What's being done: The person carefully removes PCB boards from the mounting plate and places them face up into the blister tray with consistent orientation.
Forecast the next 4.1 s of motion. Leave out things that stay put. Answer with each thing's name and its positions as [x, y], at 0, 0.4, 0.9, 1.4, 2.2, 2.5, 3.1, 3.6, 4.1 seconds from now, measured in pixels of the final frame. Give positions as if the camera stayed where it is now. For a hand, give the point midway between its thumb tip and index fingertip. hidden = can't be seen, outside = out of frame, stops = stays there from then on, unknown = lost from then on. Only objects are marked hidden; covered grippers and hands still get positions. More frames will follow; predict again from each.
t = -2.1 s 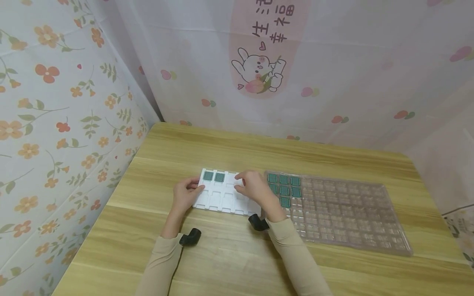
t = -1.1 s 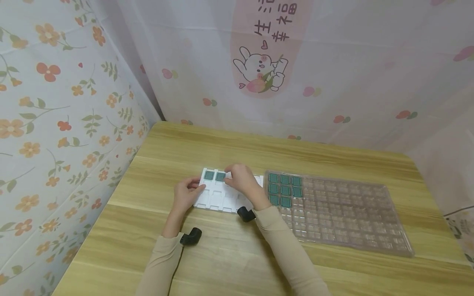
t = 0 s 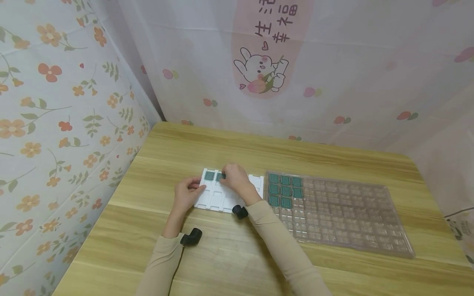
green square PCB board: [221, 177] [221, 177] [222, 176] [222, 176] [224, 176] [227, 176] [232, 177] [236, 177] [241, 180]
right hand: [224, 178] [224, 180] [224, 180] [224, 179] [228, 178] [230, 178] [235, 179] [240, 179] [245, 181]

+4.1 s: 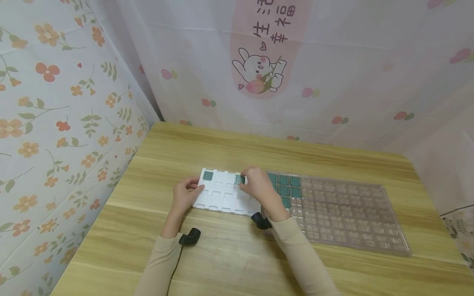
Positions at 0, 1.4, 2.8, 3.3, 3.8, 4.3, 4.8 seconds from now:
green square PCB board: [240, 179] [266, 184] [293, 198] [296, 201] stops
right hand: [243, 181] [268, 186] [298, 200] [301, 203] stops

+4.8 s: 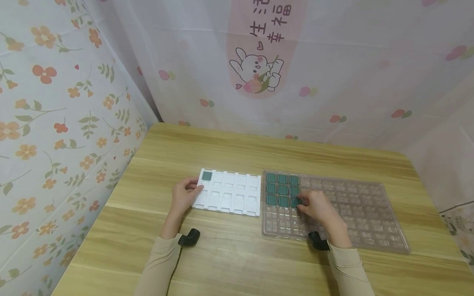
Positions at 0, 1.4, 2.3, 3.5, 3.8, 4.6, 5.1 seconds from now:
right hand: [301, 203] [287, 194] [267, 190] [242, 185] [238, 183] [227, 179] [222, 177]

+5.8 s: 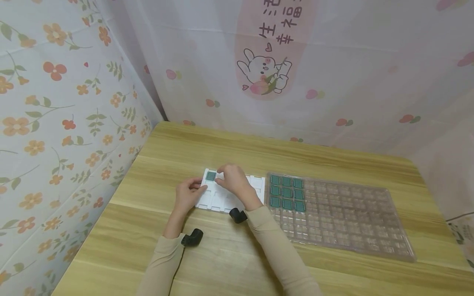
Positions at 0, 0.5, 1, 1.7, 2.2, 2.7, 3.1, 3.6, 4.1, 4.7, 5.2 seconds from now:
green square PCB board: [210, 176] [210, 176] [210, 176] [211, 176] [210, 175] [211, 176] [214, 177] [217, 177] [222, 180] [228, 180] [237, 184]
right hand: [219, 176] [216, 176] [216, 177] [214, 177] [214, 177] [214, 177] [217, 179] [221, 179] [225, 182] [231, 182] [239, 186]

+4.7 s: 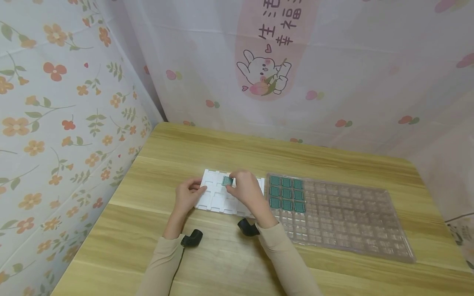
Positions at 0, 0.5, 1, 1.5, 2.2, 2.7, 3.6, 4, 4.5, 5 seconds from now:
green square PCB board: [227, 181] [236, 184] [244, 189] [251, 192] [262, 197] [274, 200] [287, 211] [288, 216] [288, 216] hidden
right hand: [231, 183] [239, 187] [246, 191] [254, 194] [266, 199] [278, 201] [291, 213] [292, 217] [292, 217] unknown

